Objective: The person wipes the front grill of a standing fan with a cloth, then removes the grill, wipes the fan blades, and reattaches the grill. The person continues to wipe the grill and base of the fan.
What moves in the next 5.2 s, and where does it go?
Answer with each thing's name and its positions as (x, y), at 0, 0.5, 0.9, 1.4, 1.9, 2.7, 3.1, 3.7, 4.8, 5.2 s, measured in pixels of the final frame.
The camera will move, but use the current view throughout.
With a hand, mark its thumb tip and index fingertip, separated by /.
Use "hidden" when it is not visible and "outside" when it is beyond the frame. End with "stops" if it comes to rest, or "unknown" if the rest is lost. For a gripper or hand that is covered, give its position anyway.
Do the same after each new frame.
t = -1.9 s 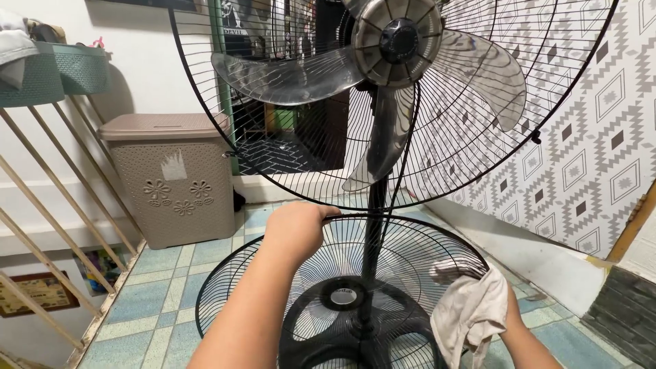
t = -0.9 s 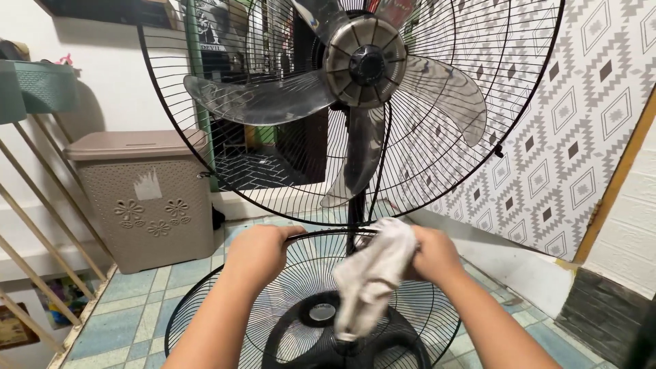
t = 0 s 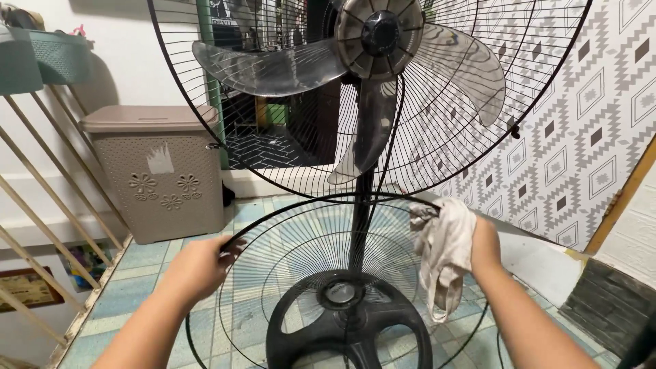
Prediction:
off-white cleaning cloth: (445, 251) (328, 263) (318, 287) (352, 252) (434, 274) (365, 280) (317, 241) (452, 291) (361, 263) (469, 253)
left hand: (237, 254)/(240, 243) (302, 234)/(304, 220) (296, 235)/(295, 231) (290, 233)/(305, 220) (289, 235)/(304, 220) (287, 236)/(302, 221) (285, 250)/(298, 222) (283, 237)/(298, 221) (284, 238)/(301, 222) (277, 237)/(295, 222)
right hand: (456, 223)/(455, 223) (346, 218)/(349, 205) (316, 242)/(305, 210) (386, 217)/(376, 202) (454, 248)/(456, 236) (361, 236)/(354, 211) (356, 222)/(345, 204) (466, 263)/(467, 258) (394, 219)/(389, 203) (478, 242)/(480, 234)

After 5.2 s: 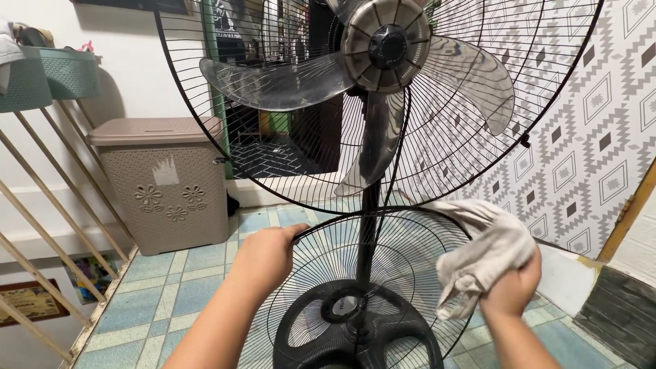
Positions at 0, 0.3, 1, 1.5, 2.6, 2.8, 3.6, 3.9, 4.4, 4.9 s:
off-white cleaning cloth: (484, 254) (419, 274) (357, 291) (398, 246) (293, 306) (300, 330) (390, 283) (349, 285) (334, 300) (393, 263)
left hand: (287, 241)/(305, 225) (289, 243)/(306, 228) (286, 244)/(303, 229) (274, 252)/(289, 231) (262, 266)/(278, 241) (263, 266)/(279, 241) (266, 267)/(280, 242) (264, 270)/(280, 244) (260, 271)/(276, 245) (255, 269)/(270, 243)
right hand: (494, 243)/(495, 235) (445, 250)/(444, 241) (374, 275)/(362, 253) (381, 250)/(384, 243) (306, 294)/(304, 283) (327, 291)/(322, 298) (389, 267)/(401, 258) (342, 277)/(352, 264) (342, 318)/(333, 305) (401, 275)/(394, 265)

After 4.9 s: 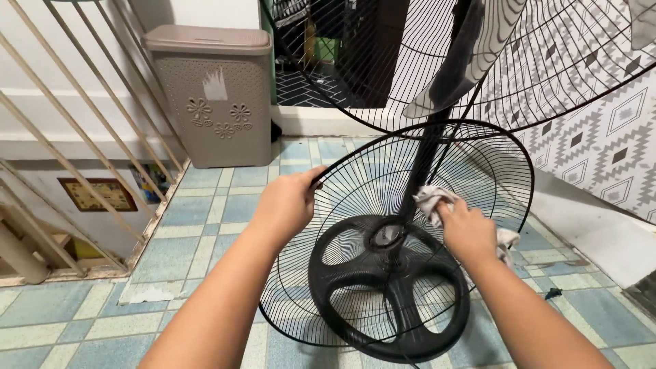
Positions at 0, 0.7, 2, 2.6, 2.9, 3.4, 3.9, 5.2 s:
black wire front fan grill: (387, 234) (394, 232) (388, 232) (388, 231) (387, 231) (388, 232) (389, 231) (400, 242)
off-white cleaning cloth: (443, 208) (351, 216) (376, 240) (405, 264) (442, 229) (415, 202) (422, 262) (438, 149)
left hand: (309, 190)/(324, 167) (310, 193)/(322, 170) (308, 198)/(322, 174) (308, 195)/(322, 173) (307, 196)/(321, 173) (309, 198)/(323, 176) (307, 198)/(320, 176) (300, 199)/(305, 174)
right hand: (449, 221)/(442, 211) (364, 238)/(358, 223) (372, 238)/(370, 203) (412, 274)/(399, 267) (453, 240)/(436, 224) (423, 221)/(419, 199) (431, 277)/(425, 264) (439, 159)/(450, 135)

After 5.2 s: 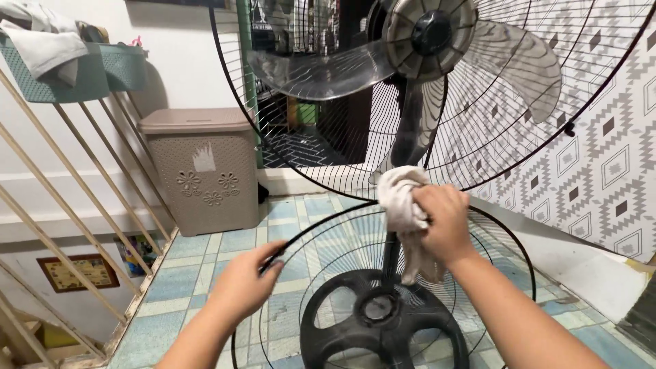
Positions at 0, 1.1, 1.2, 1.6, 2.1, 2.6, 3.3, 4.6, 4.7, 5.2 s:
black wire front fan grill: (379, 305) (371, 326) (365, 314) (357, 294) (356, 288) (367, 288) (364, 293) (359, 288) (362, 288) (362, 292)
off-white cleaning cloth: (404, 210) (376, 259) (375, 251) (379, 238) (447, 287) (437, 217) (382, 236) (323, 300) (323, 290) (319, 289)
left hand: (280, 268)/(284, 242) (321, 248)/(327, 241) (320, 239)/(328, 231) (311, 232)/(325, 217) (305, 231)/(320, 217) (301, 240)/(314, 223) (295, 248)/(312, 228) (294, 248)/(313, 227) (294, 248)/(314, 227) (294, 243)/(310, 226)
right hand: (406, 219)/(413, 198) (392, 253)/(385, 241) (393, 246)/(388, 234) (401, 247)/(391, 228) (436, 281)/(438, 272) (406, 220)/(432, 217) (368, 251)/(362, 247) (327, 317)/(317, 297) (336, 311)/(325, 287) (328, 310)/(316, 300)

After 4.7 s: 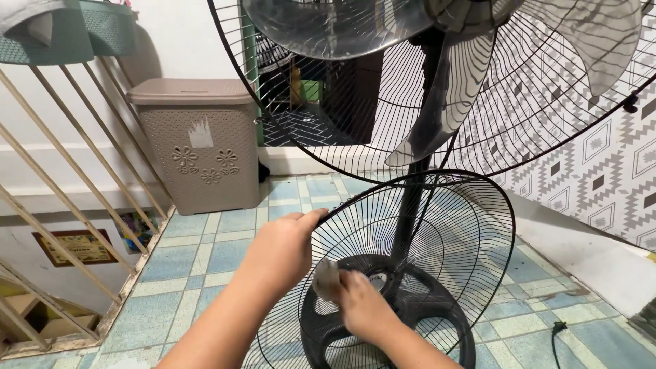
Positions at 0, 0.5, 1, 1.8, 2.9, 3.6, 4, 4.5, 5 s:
black wire front fan grill: (377, 281) (378, 285) (379, 289) (372, 288) (373, 289) (383, 299) (389, 297) (392, 307) (411, 290)
off-white cleaning cloth: (328, 279) (325, 278) (384, 327) (438, 227) (394, 331) (441, 248) (475, 273) (484, 290) (488, 258)
left hand: (301, 234)/(324, 210) (300, 228)/(320, 209) (300, 231)/(318, 212) (294, 227)/(307, 210) (291, 244)/(299, 226) (298, 288)/(318, 255) (328, 355)/(359, 310) outside/(333, 322) (265, 293)/(285, 294)
right hand: (341, 301)/(331, 275) (334, 301)/(321, 290) (381, 342)/(378, 336) (444, 242)/(433, 232) (412, 328)/(407, 310) (533, 184)/(477, 195) (537, 232)/(522, 232) (553, 239)/(535, 240) (575, 189)/(564, 189)

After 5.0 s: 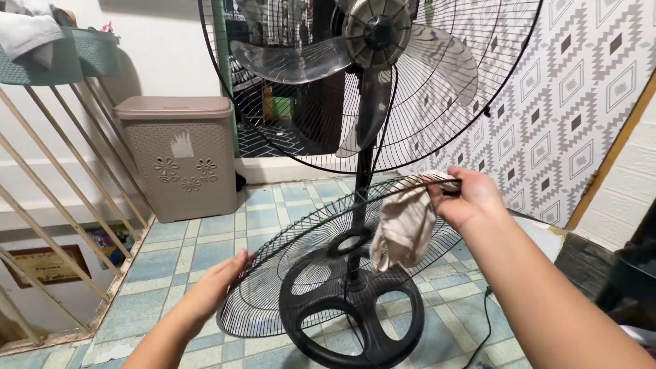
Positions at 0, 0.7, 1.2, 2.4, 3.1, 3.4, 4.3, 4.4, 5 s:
black wire front fan grill: (348, 246) (334, 278) (258, 308) (159, 279) (158, 249) (123, 265) (45, 221) (35, 201) (200, 148)
off-white cleaning cloth: (405, 223) (418, 272) (349, 320) (288, 307) (294, 247) (282, 256) (245, 212) (255, 209) (344, 206)
left hand: (242, 253)/(258, 261) (222, 286)/(227, 313) (145, 303)/(156, 321) outside outside outside outside outside outside
right hand: (453, 170)/(447, 170) (463, 239)/(451, 239) (387, 276)/(377, 277) (297, 279)/(291, 287) (283, 224)/(292, 221) (261, 231)/(272, 228) (245, 228)/(262, 190) (249, 219)/(265, 178) (353, 186)/(361, 162)

